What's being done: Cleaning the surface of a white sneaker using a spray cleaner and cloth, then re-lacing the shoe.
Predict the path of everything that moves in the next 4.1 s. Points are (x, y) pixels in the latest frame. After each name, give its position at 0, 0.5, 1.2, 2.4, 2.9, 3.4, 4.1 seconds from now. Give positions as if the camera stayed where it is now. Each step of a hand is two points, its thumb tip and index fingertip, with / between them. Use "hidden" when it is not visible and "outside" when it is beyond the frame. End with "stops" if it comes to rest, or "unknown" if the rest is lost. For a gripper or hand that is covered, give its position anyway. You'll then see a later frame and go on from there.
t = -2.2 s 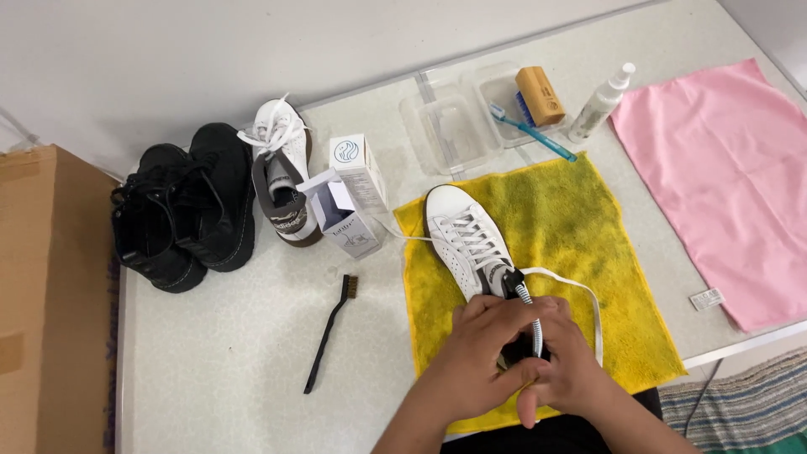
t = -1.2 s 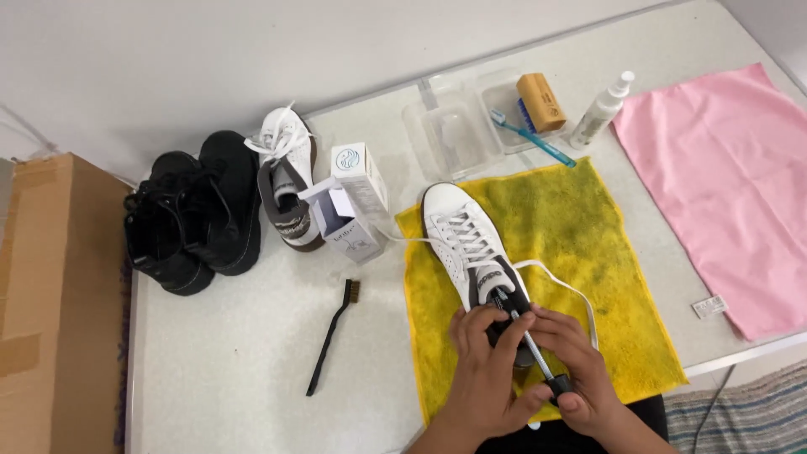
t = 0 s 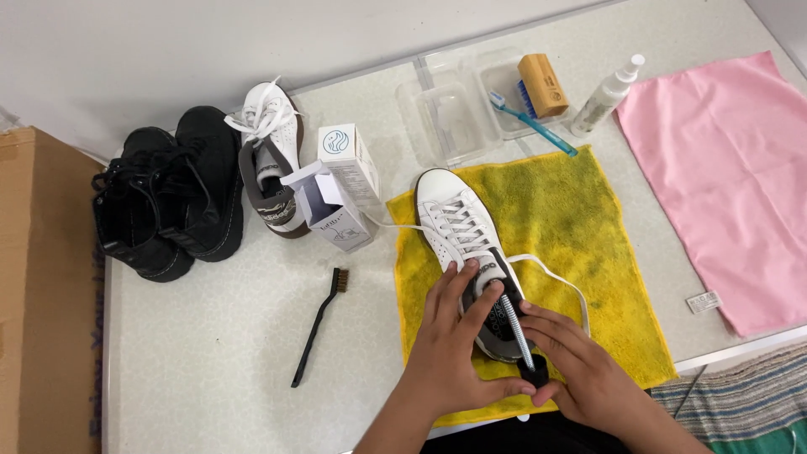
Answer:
white sneaker: (467, 256) (469, 254) (468, 246) (469, 244) (475, 253) (473, 256) (480, 285)
black shoe tree with metal spring: (516, 328) (509, 310) (505, 310) (505, 310) (505, 310) (494, 312) hidden
white shoelace: (464, 230) (464, 230) (464, 230) (464, 230) (464, 230) (466, 236) (471, 256)
left hand: (533, 389)/(500, 286) (532, 361)/(475, 266) (502, 326)/(490, 258) (477, 287)/(481, 265) (494, 330)/(478, 283) (528, 351)/(469, 293) (374, 309)/(393, 276)
right hand: (534, 401)/(518, 328) (525, 349)/(514, 308) (511, 345)/(507, 306) (517, 286)/(509, 268) (528, 285)/(536, 268) (556, 344)/(516, 325) (583, 326)/(567, 319)

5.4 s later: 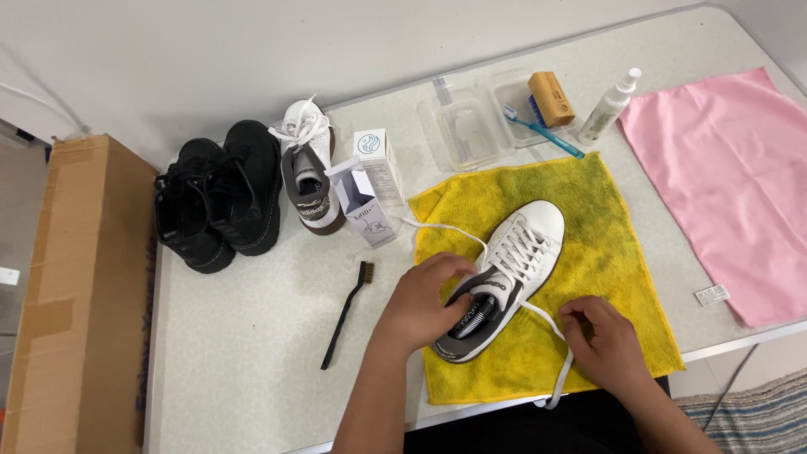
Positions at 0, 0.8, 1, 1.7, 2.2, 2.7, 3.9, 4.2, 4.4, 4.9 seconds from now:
left hand: (469, 297)/(477, 275) (447, 255)/(462, 257) (450, 255)/(465, 258) (453, 254)/(467, 252) (455, 254)/(469, 252) stops
right hand: (568, 319)/(562, 314) (573, 323)/(582, 340) (627, 293)/(646, 306) (647, 274)/(638, 285) (647, 275)/(624, 285) (640, 280)/(631, 285) (640, 273)/(619, 271) stops

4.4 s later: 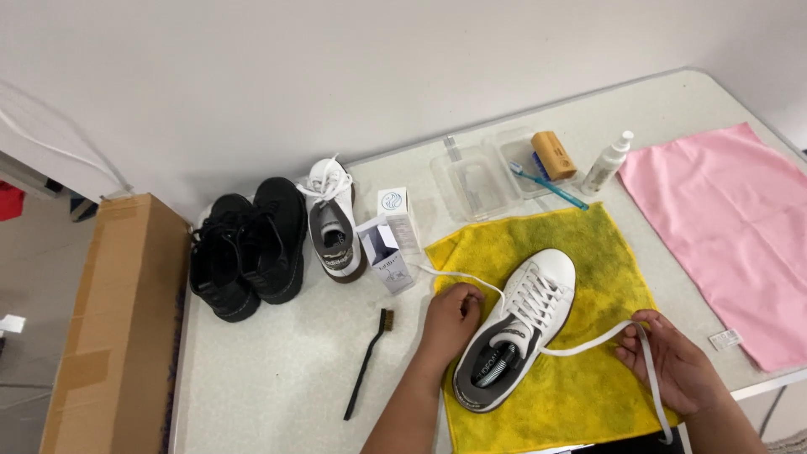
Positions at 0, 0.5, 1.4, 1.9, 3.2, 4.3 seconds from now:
white shoelace: (532, 308) (529, 308) (529, 311) (533, 315) (532, 310) (549, 329)
left hand: (473, 301)/(484, 300) (475, 302)/(485, 304) (475, 300)/(486, 301) (474, 300)/(486, 300) (473, 304)/(494, 295) (512, 316)/(539, 332)
right hand: (651, 321)/(637, 319) (652, 320)/(636, 320) (651, 322)/(633, 320) (652, 323)/(634, 322) (650, 326)/(635, 324) (792, 330)/(773, 325)

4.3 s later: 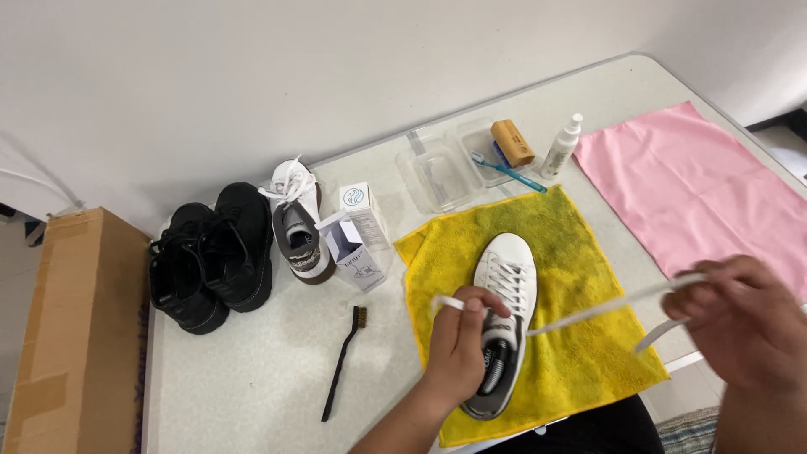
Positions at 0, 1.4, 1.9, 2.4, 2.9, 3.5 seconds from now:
white shoelace: (512, 306) (502, 286) (553, 289) (539, 278) (530, 290) (514, 291)
left hand: (475, 297)/(503, 311) (462, 276)/(486, 244) (566, 321)/(565, 306) (554, 313)/(563, 272) (544, 266)/(544, 281) (519, 265)/(531, 265)
right hand: (728, 285)/(710, 281) (639, 268)/(612, 278) (589, 298)/(569, 290) (580, 308)/(539, 257) (570, 293)/(562, 292) (516, 321)/(533, 300)

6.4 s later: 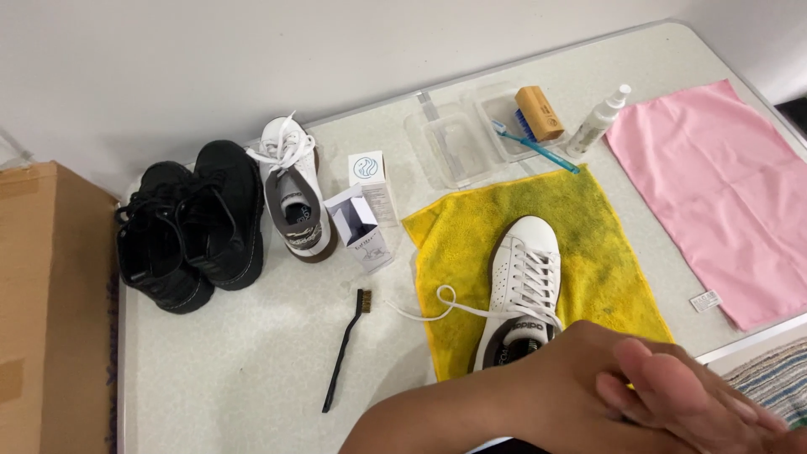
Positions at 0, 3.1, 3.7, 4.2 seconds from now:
white sneaker: (522, 300) (552, 296) (531, 313) (531, 313)

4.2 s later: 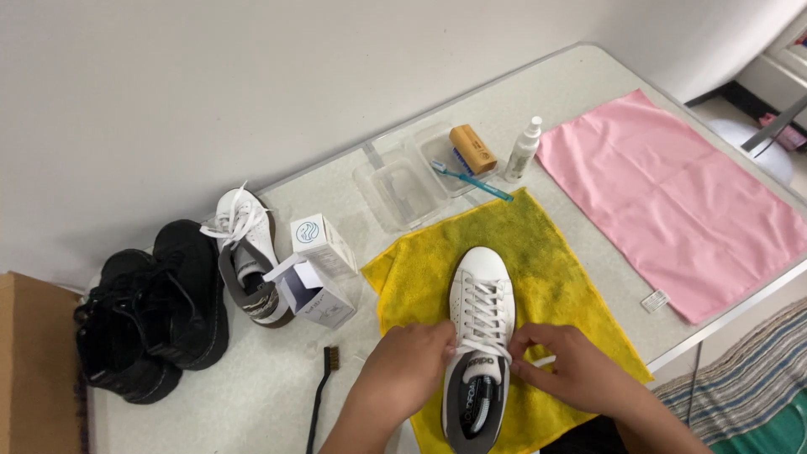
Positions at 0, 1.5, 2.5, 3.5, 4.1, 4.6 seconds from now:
left hand: (454, 350)/(445, 357) (459, 360)/(459, 365) (455, 327)/(460, 285) (499, 363)/(470, 370) (474, 358)/(471, 343) (463, 357)/(455, 355)
right hand: (512, 364)/(510, 361) (573, 343)/(556, 355) (539, 342)/(528, 335) (517, 338)/(512, 340) (509, 338)/(511, 327) (523, 349)/(538, 357)

